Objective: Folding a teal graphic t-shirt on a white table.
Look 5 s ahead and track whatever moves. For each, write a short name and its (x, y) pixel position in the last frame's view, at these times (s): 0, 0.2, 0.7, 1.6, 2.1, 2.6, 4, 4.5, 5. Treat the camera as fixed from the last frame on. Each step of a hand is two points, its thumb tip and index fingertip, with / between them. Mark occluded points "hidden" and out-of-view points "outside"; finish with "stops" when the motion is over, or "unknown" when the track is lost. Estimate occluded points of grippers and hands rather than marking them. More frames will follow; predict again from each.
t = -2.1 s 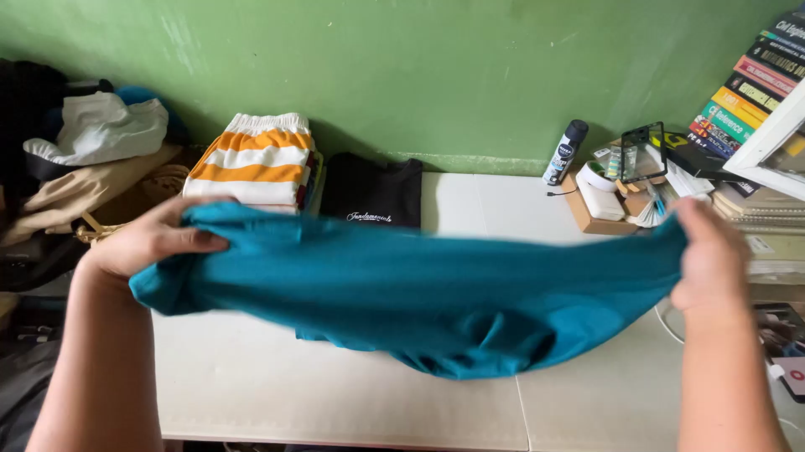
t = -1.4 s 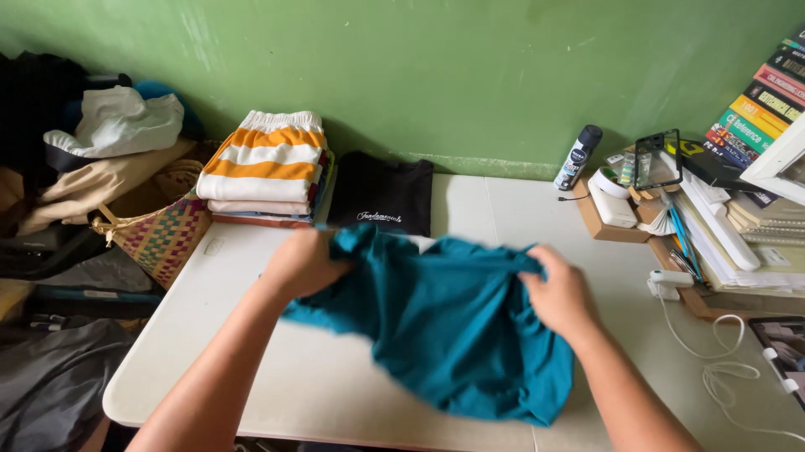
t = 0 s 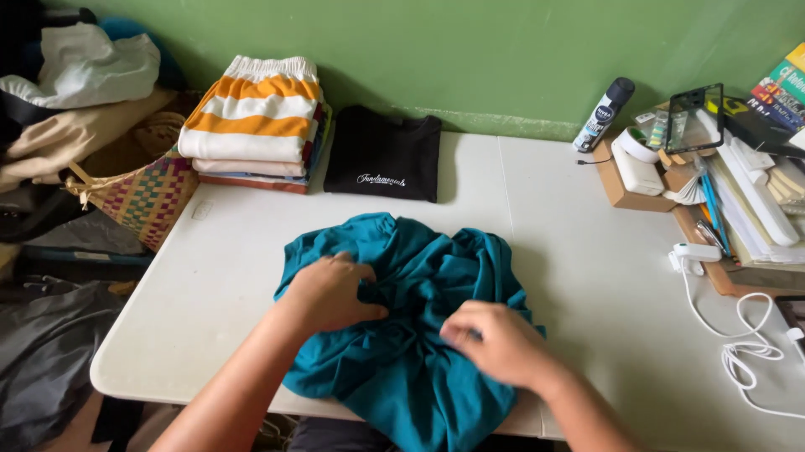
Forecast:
teal graphic t-shirt: (413, 320) (419, 332) (417, 321) (428, 336) (432, 320) (422, 332) (441, 313) (432, 312) (426, 299)
left hand: (385, 310)/(373, 275) (414, 254)/(395, 224) (343, 238)/(347, 227) (375, 291)/(372, 280) (347, 237)/(344, 248) (341, 251)/(342, 246) (295, 252)/(273, 234) (247, 250)/(233, 209) (203, 183)/(201, 179)
right hand: (444, 324)/(451, 326) (485, 241)/(493, 244) (554, 214)/(544, 215) (597, 290)/(583, 278) (624, 262)/(615, 248) (564, 297)/(545, 285) (715, 220)/(717, 224) (694, 223)/(675, 228) (655, 239)/(651, 229)

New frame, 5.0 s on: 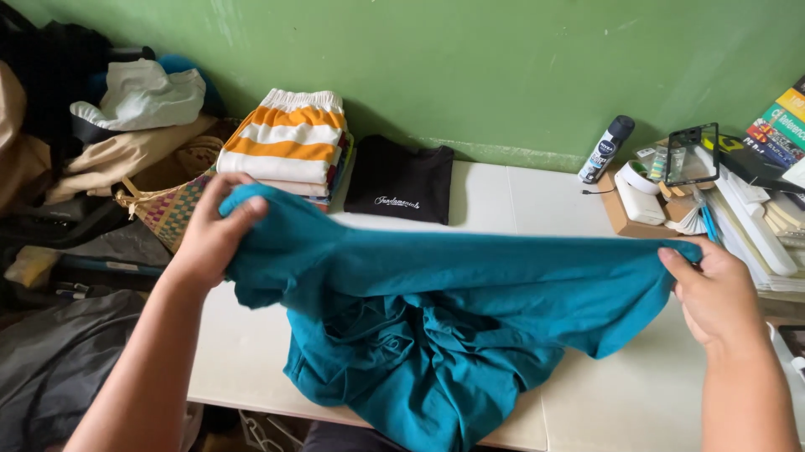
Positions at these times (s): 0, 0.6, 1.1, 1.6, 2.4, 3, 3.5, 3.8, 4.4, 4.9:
teal graphic t-shirt: (440, 301) (443, 291) (444, 280) (439, 281) (429, 295) (429, 288) (427, 285) (435, 290) (459, 292) (430, 276)
left hand: (248, 188)/(245, 185) (265, 199)/(249, 176) (273, 210)/(286, 169) (338, 183)/(329, 157) (412, 260)/(417, 236) (374, 299)/(388, 261) (262, 316)/(271, 273) (367, 303)/(378, 268) (338, 301)/(322, 284) (220, 253)/(225, 233)
right hand: (661, 257)/(657, 248) (676, 247)/(665, 249) (686, 238)/(678, 235) (598, 217)/(610, 212) (511, 249)/(517, 229) (437, 299)/(440, 289) (645, 263)/(634, 250) (683, 285)/(670, 274) (769, 277)/(751, 275) outside/(781, 309)

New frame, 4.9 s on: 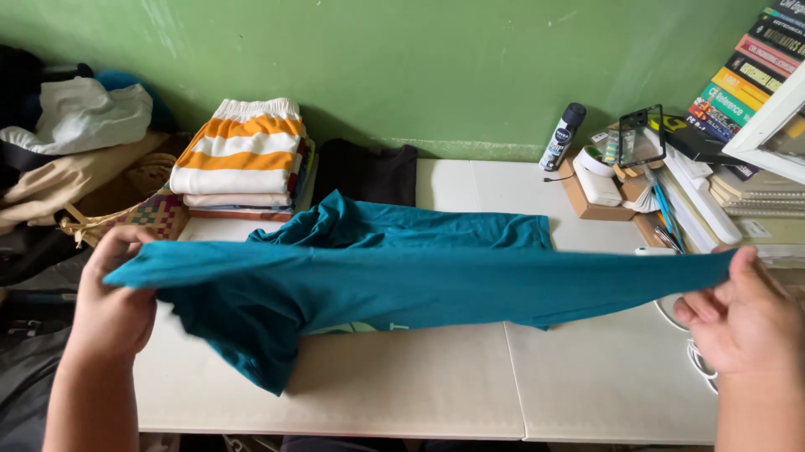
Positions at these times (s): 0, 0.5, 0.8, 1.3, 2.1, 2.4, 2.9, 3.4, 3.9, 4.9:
teal graphic t-shirt: (396, 276) (404, 261) (393, 167) (397, 252) (380, 290) (375, 325) (373, 284) (380, 287) (377, 286) (388, 210)
left hand: (175, 273)/(180, 252) (207, 216)/(204, 209) (148, 77)/(188, 72) (199, 206)/(224, 197) (121, 331)/(118, 341) (95, 402)/(113, 352) (215, 263)/(213, 271) (174, 324)/(162, 335) (168, 328)/(145, 339) (113, 118)/(121, 135)
right hand: (747, 253)/(727, 275) (624, 229)/(618, 220) (667, 148)/(690, 130) (622, 233)/(618, 224) (675, 354)/(689, 348) (681, 371)/(670, 358) (573, 293)/(566, 297) (590, 322)/(594, 328) (590, 329)/(593, 338) (675, 149)/(670, 143)

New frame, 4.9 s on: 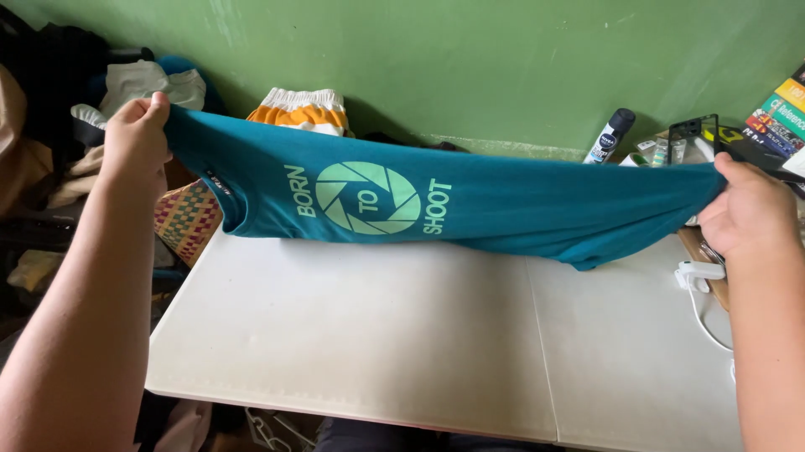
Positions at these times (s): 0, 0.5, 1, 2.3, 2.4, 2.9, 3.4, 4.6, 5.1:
teal graphic t-shirt: (421, 198) (421, 198) (423, 205) (426, 213) (425, 209) (432, 142) (420, 283) (418, 304) (420, 305)
left hand: (166, 93)/(172, 109) (159, 96)/(168, 108) (169, 119)/(181, 114) (190, 162)/(195, 151) (189, 158)/(192, 150) (142, 47)/(138, 40) (177, 329)/(189, 313) (388, 309)/(399, 287) (409, 285)/(403, 294)
right hand: (727, 155)/(721, 148) (712, 161)/(719, 151) (710, 175)/(700, 165) (708, 198)/(707, 188) (716, 193)/(715, 190) (777, 162)/(764, 149) (660, 388)/(653, 376) (533, 313)/(535, 308) (516, 312)/(527, 312)

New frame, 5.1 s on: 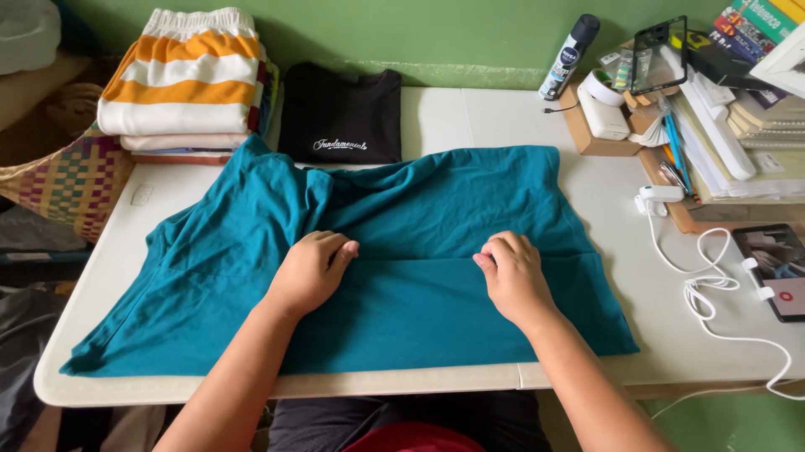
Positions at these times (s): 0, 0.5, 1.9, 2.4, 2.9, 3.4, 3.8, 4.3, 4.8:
teal graphic t-shirt: (371, 264) (371, 266) (356, 265) (360, 268) (370, 265) (393, 268) (396, 265) (386, 262) (387, 267)
left hand: (356, 244)/(351, 254) (371, 268)/(349, 265) (437, 337)/(439, 280) (335, 340)/(356, 303) (186, 335)/(162, 291) (244, 180)/(230, 161) (263, 143)/(245, 149) (214, 118)/(224, 123) (190, 132)/(205, 134)
right hand: (473, 258)/(484, 257) (546, 258)/(565, 259) (541, 299)/(557, 259) (553, 296)/(577, 257) (554, 290)/(577, 254) (363, 218)/(371, 205) (324, 179)/(334, 178) (327, 174)/(329, 166) (318, 179)/(327, 183)

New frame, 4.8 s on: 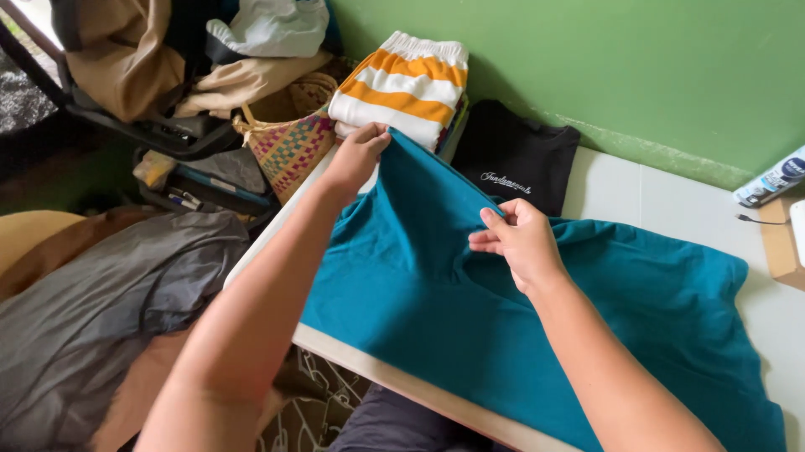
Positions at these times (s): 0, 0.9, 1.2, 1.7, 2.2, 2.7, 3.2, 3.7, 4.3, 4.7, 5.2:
teal graphic t-shirt: (516, 314) (517, 318) (513, 309) (510, 306) (510, 299) (519, 307) (502, 310) (502, 308) (508, 330) (480, 311) (481, 308)
left hand: (388, 134)/(397, 138) (285, 290)/(296, 278) (379, 308)/(391, 266) (349, 220)/(332, 204) (343, 213)/(326, 216) (413, 317)/(417, 276) (370, 274)/(373, 252) (303, 251)/(274, 256) (374, 244)/(359, 214) (489, 203)/(484, 189) (498, 199)/(495, 168)
right hand: (484, 209)/(489, 214) (395, 360)/(403, 343) (396, 330)/(428, 276) (399, 333)/(434, 278) (406, 328)/(436, 280) (503, 361)/(525, 316) (712, 425)/(751, 408) (740, 421)/(764, 449) (742, 369)/(756, 370) (689, 253)/(680, 232) (676, 257)/(679, 252)

